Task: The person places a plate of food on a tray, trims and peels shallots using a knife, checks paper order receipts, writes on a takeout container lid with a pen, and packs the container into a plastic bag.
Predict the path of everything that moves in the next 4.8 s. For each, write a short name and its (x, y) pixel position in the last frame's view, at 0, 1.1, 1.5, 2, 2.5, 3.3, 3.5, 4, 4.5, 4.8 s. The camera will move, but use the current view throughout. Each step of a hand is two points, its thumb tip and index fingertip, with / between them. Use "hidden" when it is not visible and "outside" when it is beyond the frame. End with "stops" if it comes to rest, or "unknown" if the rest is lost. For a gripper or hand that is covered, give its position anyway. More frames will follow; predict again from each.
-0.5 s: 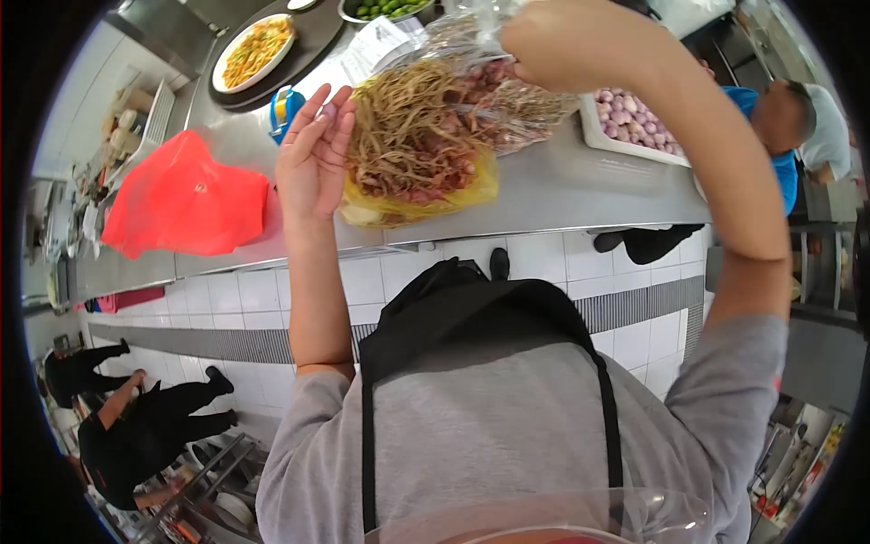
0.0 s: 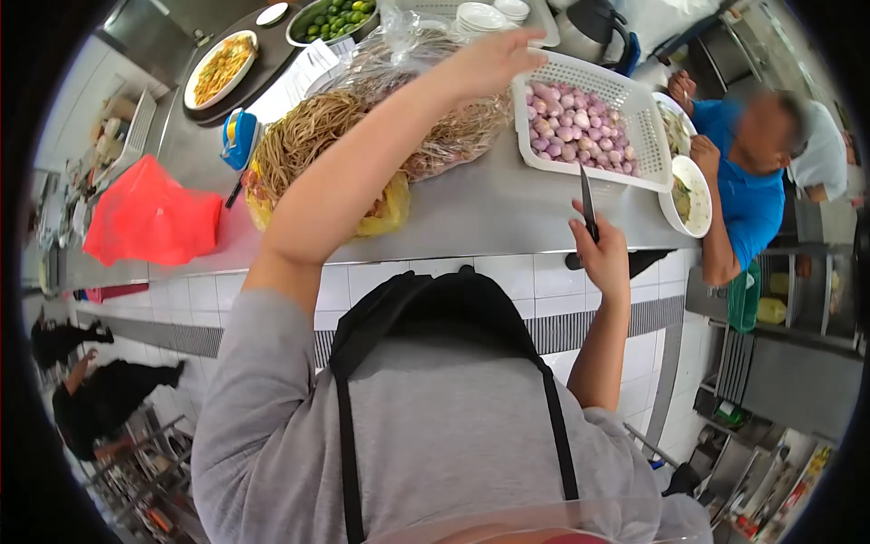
black-handled paring knife: (589, 211) (392, 184) (350, 187) (346, 180) (351, 193) (337, 191) (335, 188) (342, 191) (363, 188) (344, 193)
small pale pink shallot: hidden (317, 134) (306, 152) (316, 159) (299, 155) (307, 155) stops
left hand: (528, 57)/(537, 44) (321, 140)/(314, 128) (311, 161)/(304, 147) (319, 167)/(313, 153) (295, 164)/(294, 144) (297, 164)/(303, 145) (302, 162)/(299, 141) (311, 167)/(303, 150) (306, 167)/(306, 148) (315, 166)/(307, 148)
right hand: (573, 223)/(575, 205) (389, 162)/(365, 158) (331, 159)/(318, 151) (337, 148)/(334, 158) (337, 166)/(324, 157) (331, 161)/(324, 166) (330, 158)/(322, 163) (329, 172)/(325, 144) (347, 165)/(338, 140) (336, 180)/(325, 153)

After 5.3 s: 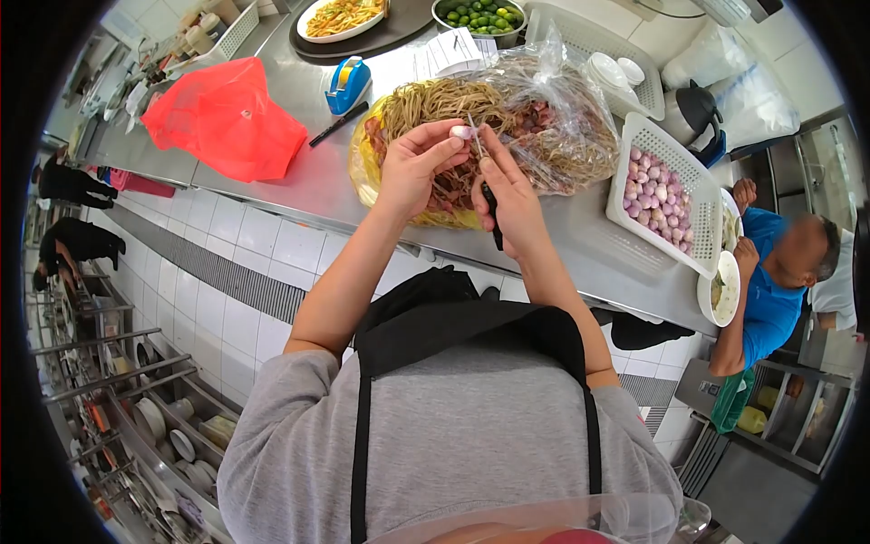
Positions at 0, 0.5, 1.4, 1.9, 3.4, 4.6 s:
black-handled paring knife: (485, 181) (491, 181) (496, 185) (488, 184) (482, 184) (528, 173)
right hand: (489, 159)/(480, 135) (496, 160)/(480, 138) (492, 157)/(482, 137) (486, 159)/(477, 135) (482, 166)/(489, 132) (527, 150)/(519, 119)

